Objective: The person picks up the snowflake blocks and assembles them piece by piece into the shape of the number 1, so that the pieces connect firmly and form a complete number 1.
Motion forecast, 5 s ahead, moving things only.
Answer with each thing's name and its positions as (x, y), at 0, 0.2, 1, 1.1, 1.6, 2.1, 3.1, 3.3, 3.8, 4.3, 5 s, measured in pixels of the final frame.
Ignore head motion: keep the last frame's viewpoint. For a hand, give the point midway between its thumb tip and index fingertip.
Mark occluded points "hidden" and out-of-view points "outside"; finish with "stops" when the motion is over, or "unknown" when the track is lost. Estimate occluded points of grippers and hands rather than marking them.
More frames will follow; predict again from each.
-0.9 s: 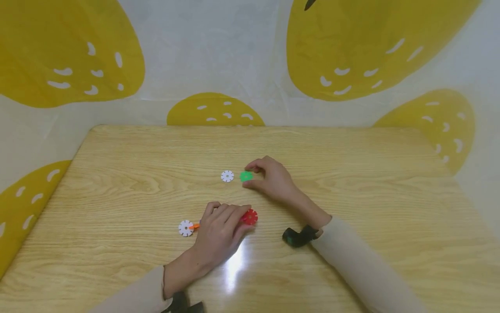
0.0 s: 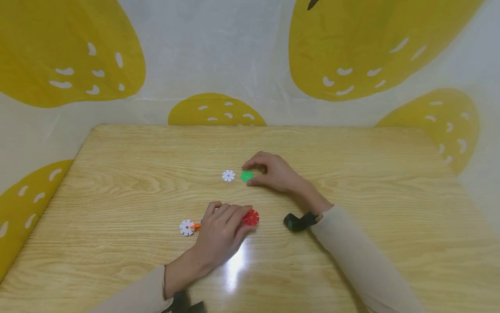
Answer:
green snowflake block: (248, 177) (248, 177) (248, 176) (248, 176) (251, 175) (258, 177) (266, 198) (267, 201) (265, 207) stops
right hand: (250, 176) (249, 177) (250, 178) (249, 178) (252, 175) (261, 176) (273, 196) (273, 200) (271, 205) (269, 206) (273, 209)

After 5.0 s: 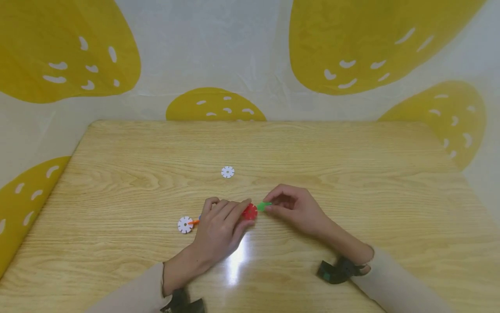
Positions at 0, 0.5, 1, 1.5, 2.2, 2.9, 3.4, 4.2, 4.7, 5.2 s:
green snowflake block: (263, 206) (263, 209) (262, 209) (261, 210) (259, 212) stops
right hand: (272, 207) (272, 210) (270, 212) (270, 212) (269, 214) (268, 219) (267, 221) (267, 218) (266, 215) (267, 214)

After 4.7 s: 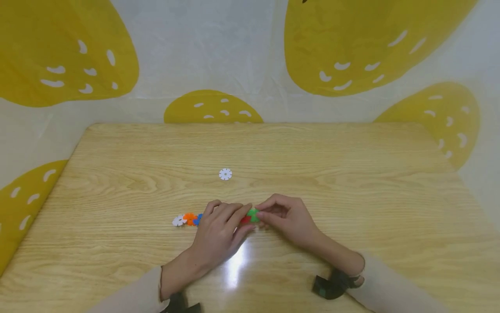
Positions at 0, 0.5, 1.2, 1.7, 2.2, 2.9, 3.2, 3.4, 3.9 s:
right hand: (264, 215) (264, 215) (265, 215) (264, 215) (265, 212) (255, 179) (244, 173) (238, 173) (230, 176)

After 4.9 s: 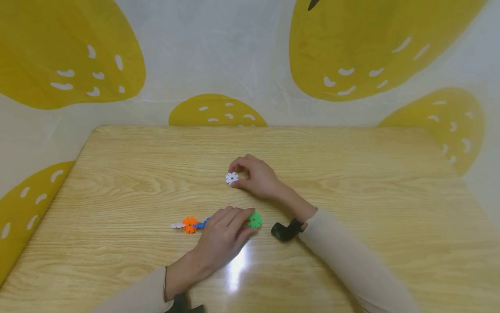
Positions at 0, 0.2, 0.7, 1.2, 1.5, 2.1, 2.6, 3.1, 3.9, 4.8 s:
white snowflake block: (232, 178) (233, 177) (235, 176) (251, 182) (263, 195) (269, 211) (268, 213) (265, 218) (264, 218) (263, 222)
right hand: (235, 179) (236, 178) (240, 177) (256, 185) (266, 194) (274, 210) (273, 214) (274, 222) (272, 222) (271, 227)

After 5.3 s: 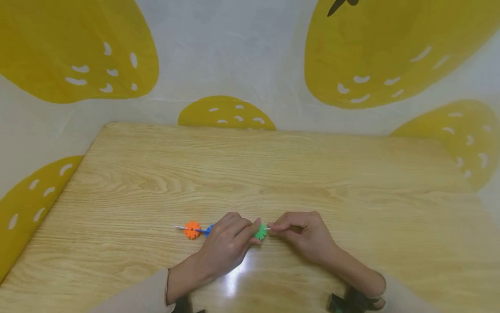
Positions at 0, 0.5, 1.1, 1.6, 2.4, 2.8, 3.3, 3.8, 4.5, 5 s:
multicolored snowflake block chain: (219, 231) (220, 233) (227, 233) (245, 218) (256, 209) (262, 206) (266, 204) stops
green snowflake block: (260, 231) (262, 233) (266, 222) (279, 206) (283, 182) (277, 175) (271, 172) stops
white snowflake block: (270, 229) (271, 230) (277, 218) (290, 201) (288, 174) (279, 165) (271, 161) stops
left hand: (268, 232) (270, 233) (266, 226) (233, 226) (230, 229) (248, 239) (266, 242) (267, 241) (266, 239) (243, 235)
right hand: (278, 234) (278, 237) (281, 221) (295, 204) (294, 173) (286, 163) (275, 157) (274, 157) (287, 157) (312, 183)

